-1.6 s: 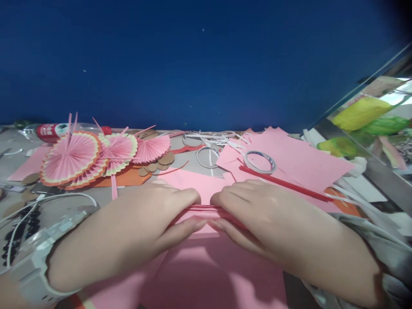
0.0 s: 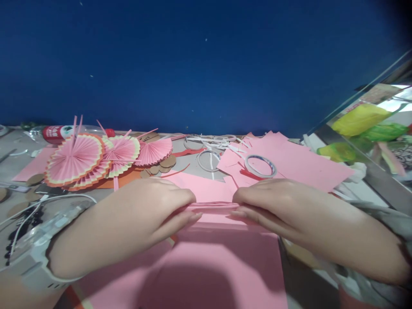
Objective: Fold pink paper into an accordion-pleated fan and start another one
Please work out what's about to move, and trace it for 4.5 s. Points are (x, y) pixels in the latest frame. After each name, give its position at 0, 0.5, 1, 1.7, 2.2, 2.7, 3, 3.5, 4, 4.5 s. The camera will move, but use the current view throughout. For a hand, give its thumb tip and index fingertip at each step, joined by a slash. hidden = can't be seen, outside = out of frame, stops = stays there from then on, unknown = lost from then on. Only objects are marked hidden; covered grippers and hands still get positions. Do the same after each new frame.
pleated pink paper sheet: (214, 215) (218, 215) (207, 222) (208, 218) (203, 201) (202, 199) (207, 208) (207, 215) (208, 227) (208, 225)
left hand: (194, 212)/(175, 221) (189, 212)/(174, 221) (192, 224)/(179, 225) (194, 218)/(183, 224) (181, 204)/(191, 207) (188, 204)/(182, 215) (205, 219)/(185, 225) (204, 216)/(193, 222) (207, 214)/(196, 223) (208, 214)/(187, 226)
right hand: (236, 209)/(253, 217) (242, 205)/(262, 215) (231, 218)/(246, 226) (216, 224)/(231, 220) (224, 193)/(225, 191) (248, 182)/(254, 157) (229, 205)/(222, 177) (216, 209)/(222, 210) (229, 203)/(222, 214) (227, 201)/(238, 214)

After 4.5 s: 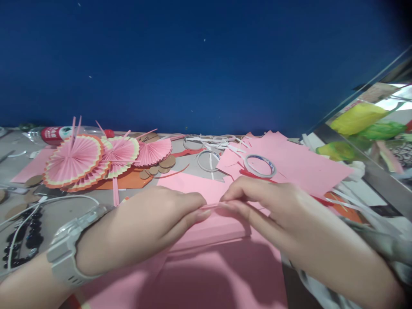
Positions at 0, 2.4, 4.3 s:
pleated pink paper sheet: (207, 225) (236, 179) (247, 194)
left hand: (206, 214)/(186, 225) (183, 162)/(176, 183) (197, 195)/(205, 183)
right hand: (226, 200)/(237, 213) (286, 157)/(288, 163) (286, 167)/(294, 175)

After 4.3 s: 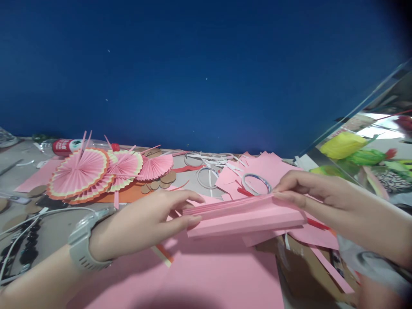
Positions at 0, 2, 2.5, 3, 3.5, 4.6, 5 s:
pleated pink paper sheet: (243, 215) (242, 198) (242, 207) (234, 212) (209, 223) (207, 225) (201, 241)
left hand: (198, 215)/(205, 203) (180, 206)/(193, 204) (185, 209)/(194, 204) (187, 197)/(186, 208) (206, 217)/(208, 224) (193, 215)/(176, 219) (199, 217)/(185, 228)

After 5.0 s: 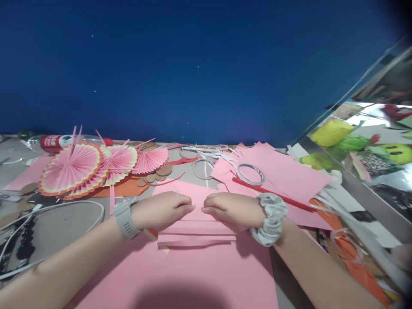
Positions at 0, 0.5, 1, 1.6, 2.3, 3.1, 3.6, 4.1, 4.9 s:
pleated pink paper sheet: (197, 227) (194, 239) (196, 238) (198, 238) (205, 238) (203, 240) (195, 241) stops
left hand: (195, 206)/(181, 217) (189, 221)/(180, 223) (186, 235)/(198, 227) (193, 265)/(197, 223) (202, 280)/(209, 228) (202, 285)/(207, 227) (173, 277)/(187, 227) (154, 271)/(171, 229) (150, 258)/(159, 229)
right hand: (203, 210)/(216, 219) (201, 224)/(206, 225) (200, 223)/(208, 224) (220, 223)/(218, 221) (218, 220)/(221, 225) (208, 220)/(218, 223) (212, 217)/(216, 221) (221, 217)/(223, 220) (216, 228)/(219, 225)

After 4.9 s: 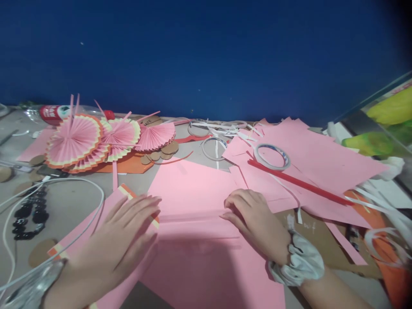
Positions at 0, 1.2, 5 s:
pleated pink paper sheet: (197, 225) (207, 236) hidden
left hand: (152, 236)/(162, 209) (206, 215)/(193, 225) (220, 197)/(222, 223)
right hand: (223, 212)/(228, 210) (230, 217)/(220, 218) unknown

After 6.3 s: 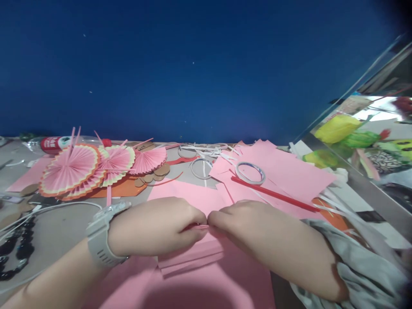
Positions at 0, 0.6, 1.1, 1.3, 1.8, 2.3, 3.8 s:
pleated pink paper sheet: (201, 246) (198, 242) (202, 233) (206, 230) (222, 206) (224, 187) (203, 233)
left hand: (205, 225)/(195, 240) (186, 225)/(183, 233) (180, 212)/(178, 222) (187, 213)/(182, 225) (190, 191)/(188, 190) (185, 164)/(177, 168) (204, 214)/(194, 226)
right hand: (232, 222)/(221, 233) (236, 224)/(221, 231) (232, 215)/(226, 225) (226, 212)/(230, 221) (254, 191)/(267, 200) (260, 166)/(268, 182) (219, 210)/(214, 219)

